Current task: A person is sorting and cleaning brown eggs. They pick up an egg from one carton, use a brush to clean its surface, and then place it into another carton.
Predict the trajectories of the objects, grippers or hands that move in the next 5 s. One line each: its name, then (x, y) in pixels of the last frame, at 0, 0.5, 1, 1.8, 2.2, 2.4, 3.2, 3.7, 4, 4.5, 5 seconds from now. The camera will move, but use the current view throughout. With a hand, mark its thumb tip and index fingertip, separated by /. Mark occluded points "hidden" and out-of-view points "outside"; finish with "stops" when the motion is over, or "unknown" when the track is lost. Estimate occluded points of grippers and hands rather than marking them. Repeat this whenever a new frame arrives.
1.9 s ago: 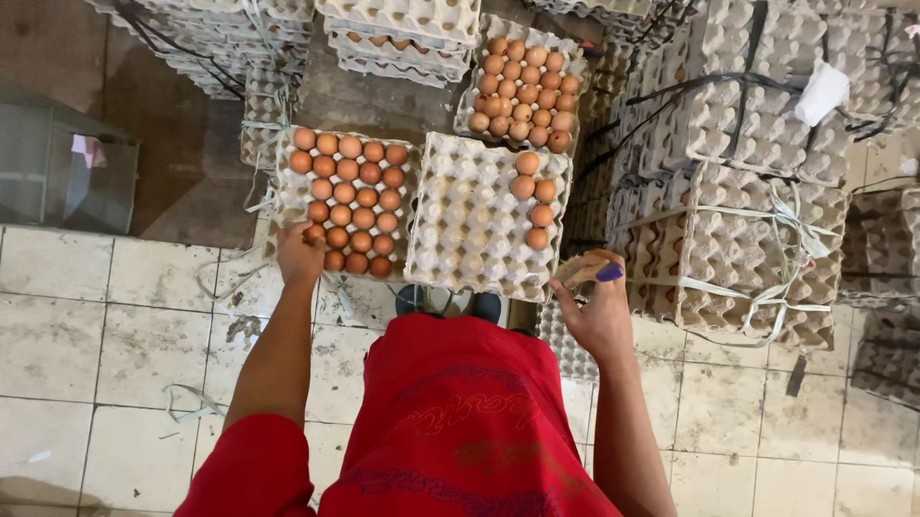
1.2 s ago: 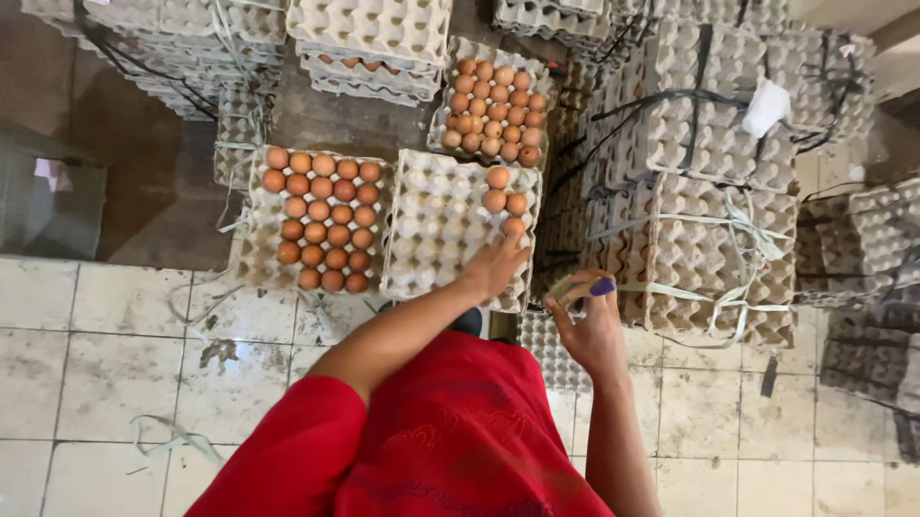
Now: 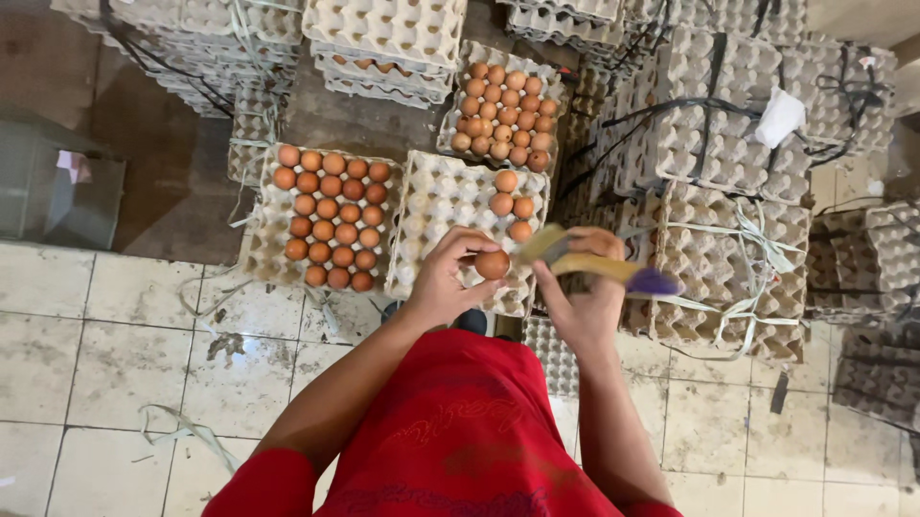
wooden brush with purple tip: (592, 264) (566, 281) (545, 317) (554, 299) (542, 292) (532, 318) (594, 278) (558, 281) (562, 263) (556, 283) (552, 280)
brown egg: (492, 264) (479, 265) (484, 264) (475, 273) (477, 267) (480, 270) (497, 288) (490, 289) (423, 277) (284, 274) (290, 269)
left hand: (502, 282)/(495, 245) (476, 258)/(499, 240) (480, 251)/(492, 240) (471, 251)/(489, 240) (462, 245)/(485, 237) (475, 253)/(488, 240) (496, 296)/(488, 246) (490, 291)/(485, 253) (437, 287)/(421, 253) (300, 279)/(278, 266) (296, 276)/(288, 261)
right hand: (534, 262)/(566, 258) (498, 288)/(523, 294) (489, 315)/(512, 304) (486, 305)/(511, 315) (481, 290)/(510, 299) (475, 317)/(499, 326) (523, 280)/(559, 264) (495, 281)/(524, 279) (525, 266)/(544, 278) (522, 295)/(544, 298) (520, 293)/(542, 294)

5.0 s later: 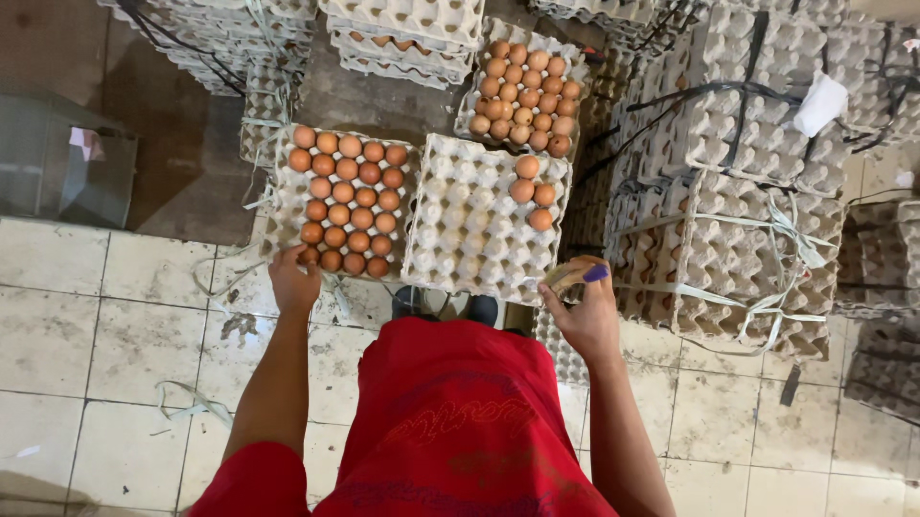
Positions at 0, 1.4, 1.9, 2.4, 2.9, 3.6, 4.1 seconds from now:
wooden brush with purple tip: (576, 274) (570, 388) (584, 318) (632, 270) (603, 257) (569, 290) (594, 268)
brown egg: (540, 218) (541, 212) (505, 203) (505, 220) (514, 236) (512, 243) (511, 248)
left hand: (311, 262)/(304, 246) (537, 225)/(548, 218) (509, 230)/(494, 187) (517, 245)/(505, 201) (517, 257)/(514, 218) (506, 225)/(528, 212) (498, 233)/(515, 222)
right hand: (543, 286)/(566, 288) (548, 406)/(549, 416) (549, 345)/(572, 337) (564, 268)/(593, 255) (544, 245)/(574, 251) (507, 298)/(535, 309) (537, 262)/(560, 270)

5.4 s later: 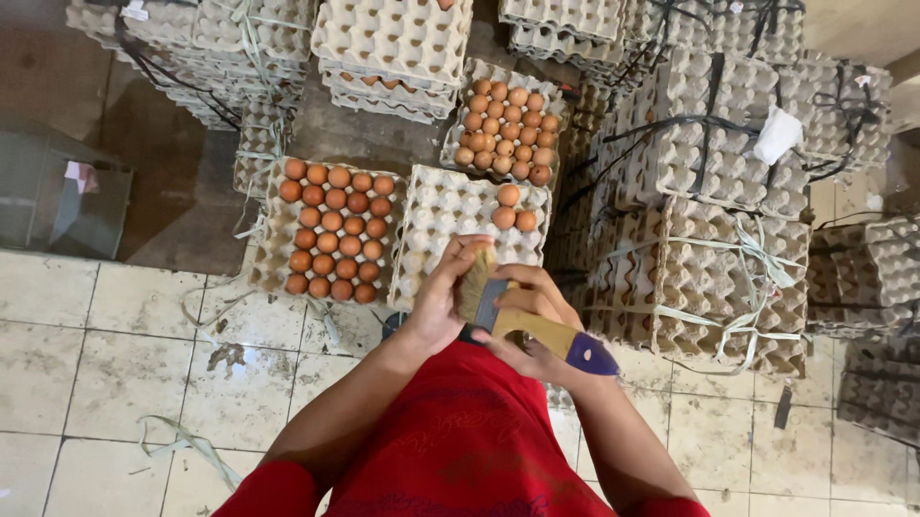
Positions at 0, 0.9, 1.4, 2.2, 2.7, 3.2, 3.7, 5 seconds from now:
wooden brush with purple tip: (532, 323) (543, 312) (562, 252) (553, 288) (548, 296) (542, 300) (563, 321) (566, 283)
brown egg: (476, 253) (476, 262) (476, 267) (282, 220) (289, 215) stops
brown egg: (503, 217) (503, 217) (503, 217) (503, 217) (503, 217) (503, 217) (509, 212) (488, 260)
left hand: (472, 255)/(487, 240) (474, 246)/(494, 240) (465, 249)/(483, 250) (293, 225)/(278, 212) (289, 220)/(289, 204) (452, 215)/(456, 196) (506, 227)/(513, 214) (489, 274)/(509, 245)
right hand: (476, 329)/(499, 331) (499, 286)/(528, 277) (525, 246)/(547, 260) (526, 303)/(547, 299) (521, 311)/(543, 291) (517, 319)/(537, 294) (540, 340)/(558, 314) (504, 297)/(530, 287)

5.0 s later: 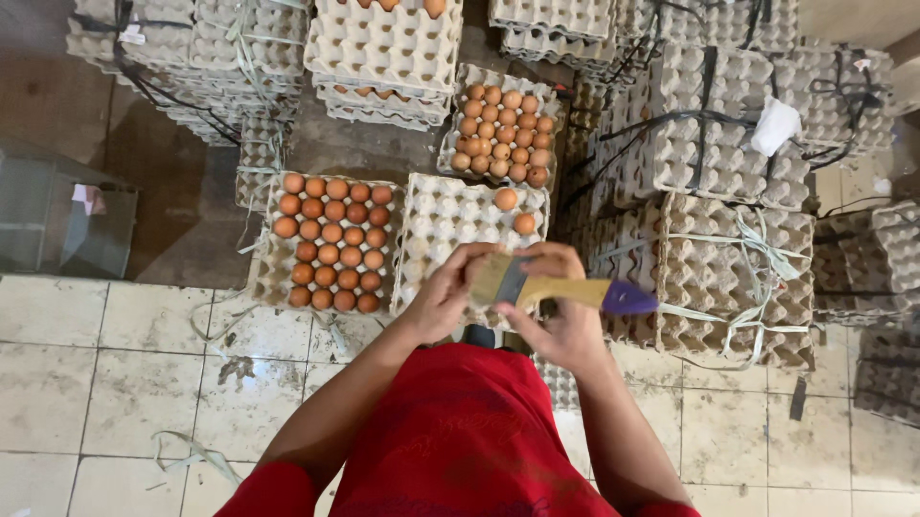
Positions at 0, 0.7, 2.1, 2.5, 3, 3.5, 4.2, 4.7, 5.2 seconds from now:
wooden brush with purple tip: (558, 289) (540, 299) (564, 301) (588, 293) (567, 277) (597, 273) (529, 311) (556, 278) (543, 304)
brown egg: (476, 270) (468, 266) (480, 274) (488, 282) (480, 282) (465, 267) (460, 267) (380, 281) (278, 257)
left hand: (481, 283)/(500, 252) (458, 255)/(480, 241) (461, 256)/(490, 244) (488, 293)/(493, 248) (496, 300)/(485, 253) (478, 276)/(463, 232) (449, 255)/(463, 266) (399, 278)/(389, 267) (292, 256)/(274, 246)
right hand: (496, 305)/(522, 294) (484, 302)/(505, 297) (493, 295)/(518, 294) (516, 303)/(536, 296) (509, 278)/(534, 276) (529, 268)/(551, 274) (473, 319)/(499, 295) (518, 286)/(537, 293) (513, 318)/(530, 320)

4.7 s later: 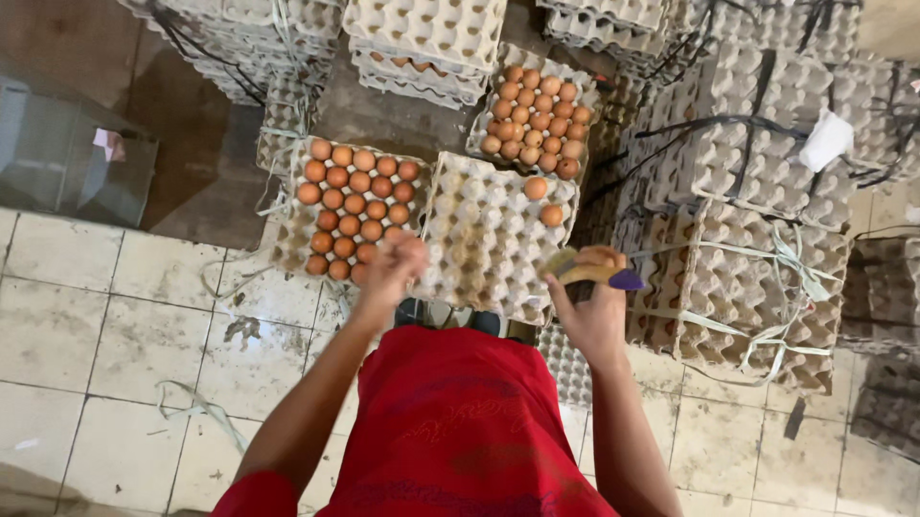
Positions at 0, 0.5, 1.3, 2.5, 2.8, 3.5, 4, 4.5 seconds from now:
wooden brush with purple tip: (589, 271) (569, 297) (559, 301) (576, 320) (553, 303) (584, 320) (604, 280) (594, 285)
brown egg: (411, 256) (302, 220) (308, 213) stops
brown egg: (535, 188) (535, 188) (535, 188) (528, 181) (508, 189) (507, 249) (515, 254) (512, 247)
left hand: (424, 254)/(414, 242) (313, 220)/(296, 209) (318, 218)/(305, 203) (538, 198)/(514, 163) (525, 207)/(514, 173) (498, 245)/(526, 222) (511, 242)/(528, 230) (504, 232)/(529, 227)
right hand: (549, 276)/(568, 285) (537, 307)/(555, 312) (531, 315)/(552, 300) (553, 337)/(573, 317) (529, 321)/(548, 299) (522, 322)/(555, 294) (540, 278)/(563, 284) (535, 278)/(559, 277)

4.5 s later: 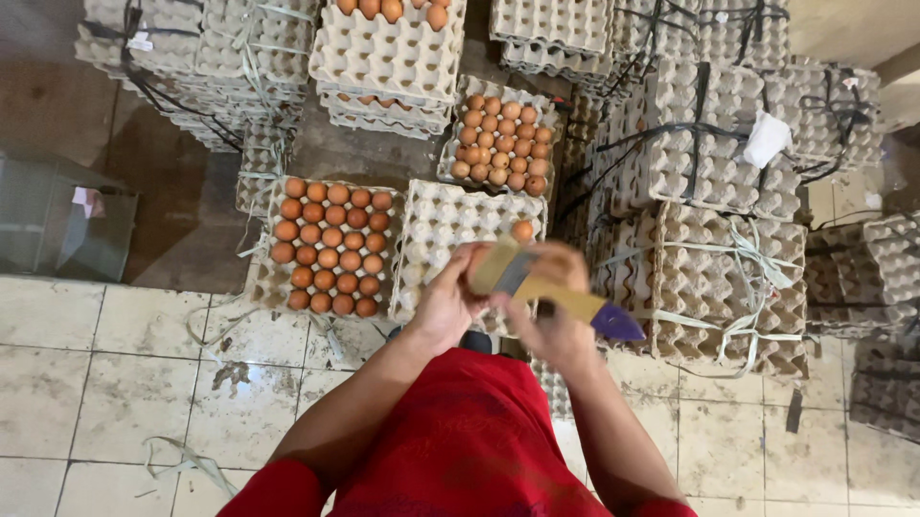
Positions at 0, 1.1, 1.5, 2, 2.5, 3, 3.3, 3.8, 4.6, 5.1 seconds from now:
wooden brush with purple tip: (552, 292) (552, 304) (552, 297) (591, 278) (562, 287) (576, 281) (573, 283) (587, 254) (565, 288) (562, 292)
brown egg: (479, 264) (469, 260) (473, 265) (479, 268) (474, 272) (472, 262) (475, 260) (443, 271) (280, 277) (278, 274)
left hand: (468, 250)/(491, 244) (456, 249)/(475, 234) (463, 251)/(483, 239) (485, 287)/(490, 246) (476, 285)/(490, 247) (468, 263)/(478, 226) (471, 260)/(472, 236) (445, 270)/(446, 249) (286, 274)/(278, 269) (283, 277)/(273, 272)
right hand: (497, 291)/(520, 287) (488, 311)/(513, 294) (487, 306)/(517, 292) (523, 291)/(548, 264) (488, 307)/(520, 275) (505, 285)/(530, 285) (507, 287)/(539, 274) (535, 253)/(565, 247) (527, 295)/(550, 292) (526, 302)/(549, 307)

